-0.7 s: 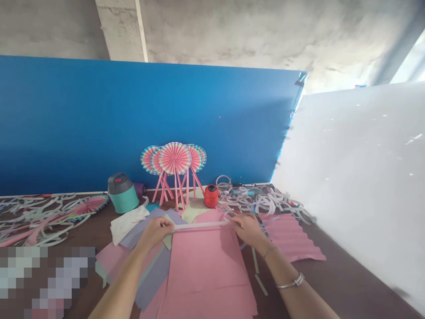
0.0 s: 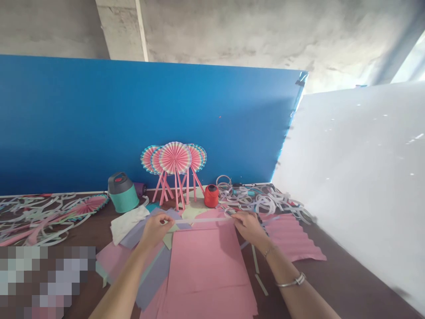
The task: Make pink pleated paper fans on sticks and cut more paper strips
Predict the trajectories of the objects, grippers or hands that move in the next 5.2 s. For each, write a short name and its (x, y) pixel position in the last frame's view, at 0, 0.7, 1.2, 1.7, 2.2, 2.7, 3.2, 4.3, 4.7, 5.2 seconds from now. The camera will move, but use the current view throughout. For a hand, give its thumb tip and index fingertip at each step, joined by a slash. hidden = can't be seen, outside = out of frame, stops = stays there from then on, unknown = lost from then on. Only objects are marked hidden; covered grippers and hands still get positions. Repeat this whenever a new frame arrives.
white tape strip: (201, 221) (192, 244) (181, 272) (189, 248) (196, 228) (197, 211) (202, 223) (202, 232) stops
left hand: (173, 221)/(172, 225) (175, 215)/(177, 218) (161, 210)/(162, 211) (174, 219)/(177, 222) (173, 216)/(176, 220) (172, 214)/(174, 215) (175, 222)/(174, 226) (172, 234)/(171, 226) stops
right hand: (236, 219)/(229, 220) (241, 212)/(241, 220) (252, 208)/(247, 209) (219, 228)/(211, 222) (214, 235)/(214, 212) (222, 222)/(218, 225) (228, 221)/(227, 215) (231, 227)/(228, 219) stops

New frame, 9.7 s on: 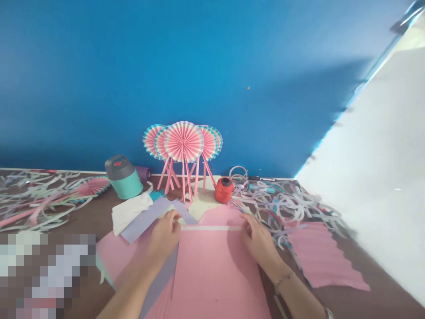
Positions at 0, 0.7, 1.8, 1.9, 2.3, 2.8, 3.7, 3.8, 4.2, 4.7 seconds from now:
pink paper sheet: (215, 264) (220, 273) (215, 278) (216, 279) (215, 279) (204, 305) (204, 300) (204, 301) (203, 297) (196, 293)
white tape strip: (211, 228) (220, 223) (215, 233) (215, 234) (214, 225) (160, 260) (155, 265) (155, 266) (153, 265) (151, 270)
black-handled scissors: hidden hidden (272, 224) (272, 224) (272, 224) (272, 224) (253, 223) (253, 224) (254, 221) (232, 244)
left hand: (175, 224)/(180, 219) (194, 228)/(194, 233) (191, 233)/(191, 237) (189, 233)/(189, 236) (180, 222)/(184, 218) (215, 243)/(218, 238) (208, 232)/(208, 236) (207, 233)/(207, 238) (205, 231)/(204, 236) (204, 227)/(201, 233)
right hand: (247, 227)/(240, 217) (248, 221)/(243, 211) (237, 233)/(240, 240) (239, 234)/(242, 240) (246, 226)/(246, 233) (223, 241)/(218, 245) (265, 231)/(257, 228) (266, 233)/(256, 228) (258, 228)/(255, 221) (230, 249)/(223, 237)

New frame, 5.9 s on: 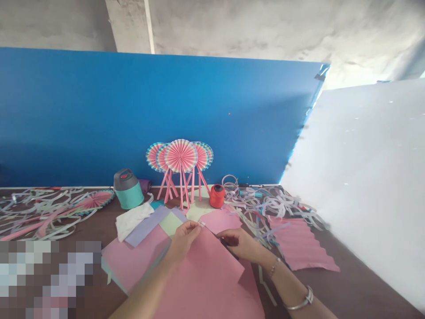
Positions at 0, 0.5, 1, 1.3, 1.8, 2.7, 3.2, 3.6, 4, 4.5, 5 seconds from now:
pink paper sheet: (201, 275) (201, 276) (201, 276) (201, 276) (201, 275) (205, 274) (219, 256) (218, 248) (212, 258) (213, 269) (211, 269)
white tape strip: hidden hidden hidden hidden hidden hidden (215, 222) (214, 214) (213, 226) (209, 229) hidden
black-handled scissors: (219, 237) (219, 237) (220, 237) (220, 237) (231, 227) (240, 222) (241, 224) stops
left hand: (202, 225)/(201, 232) (203, 227)/(202, 232) (203, 227)/(201, 233) (204, 226)/(201, 233) (203, 225)/(200, 234) (209, 234)/(208, 228) (195, 232)/(197, 224) (194, 222)/(195, 223) (194, 222)/(194, 226) (202, 230)/(200, 238) (204, 231)/(200, 241)
right hand: (221, 248)/(211, 241) (220, 249)/(211, 243) (220, 248)/(212, 244) (219, 248)/(213, 245) (227, 232)/(227, 224) (238, 224)/(236, 224) (236, 217)/(238, 223) (242, 212)/(243, 218) (244, 213)/(242, 214) (211, 230)/(204, 227) (203, 226)/(200, 227)

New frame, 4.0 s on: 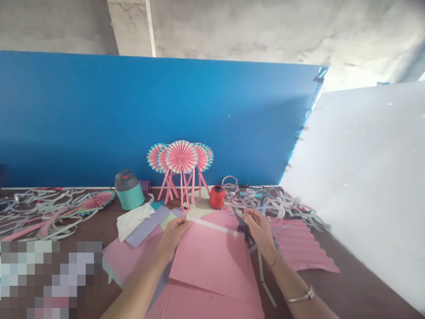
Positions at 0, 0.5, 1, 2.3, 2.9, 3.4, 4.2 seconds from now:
pink paper sheet: (212, 258) (213, 269) (211, 269) (211, 272) stops
white tape strip: (213, 226) (209, 230) hidden (246, 251) stops
left hand: (194, 222)/(194, 227) (202, 231)/(201, 238) (204, 231)/(200, 242) (199, 230)/(202, 232) stops
right hand: (244, 214)/(242, 214) (211, 231)/(204, 228) (203, 226)/(201, 228) (204, 226)/(201, 231) stops

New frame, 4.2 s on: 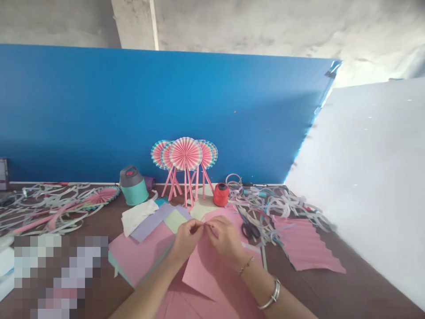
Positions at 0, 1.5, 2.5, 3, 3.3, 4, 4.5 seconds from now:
pink paper sheet: (217, 270) (217, 269) (215, 253) (210, 236) (214, 243) (213, 254) (212, 257)
white tape strip: (249, 247) (249, 246) (219, 215) (277, 200) hidden hidden hidden
left hand: (203, 227)/(206, 230) (203, 227)/(206, 231) (196, 220)/(197, 223) (183, 216)/(185, 218) (185, 220)/(185, 217) (182, 231)/(186, 216) (185, 223)/(187, 215)
right hand: (209, 225)/(205, 229) (210, 225)/(208, 229) (224, 213)/(222, 215) (298, 198)/(298, 199) unknown

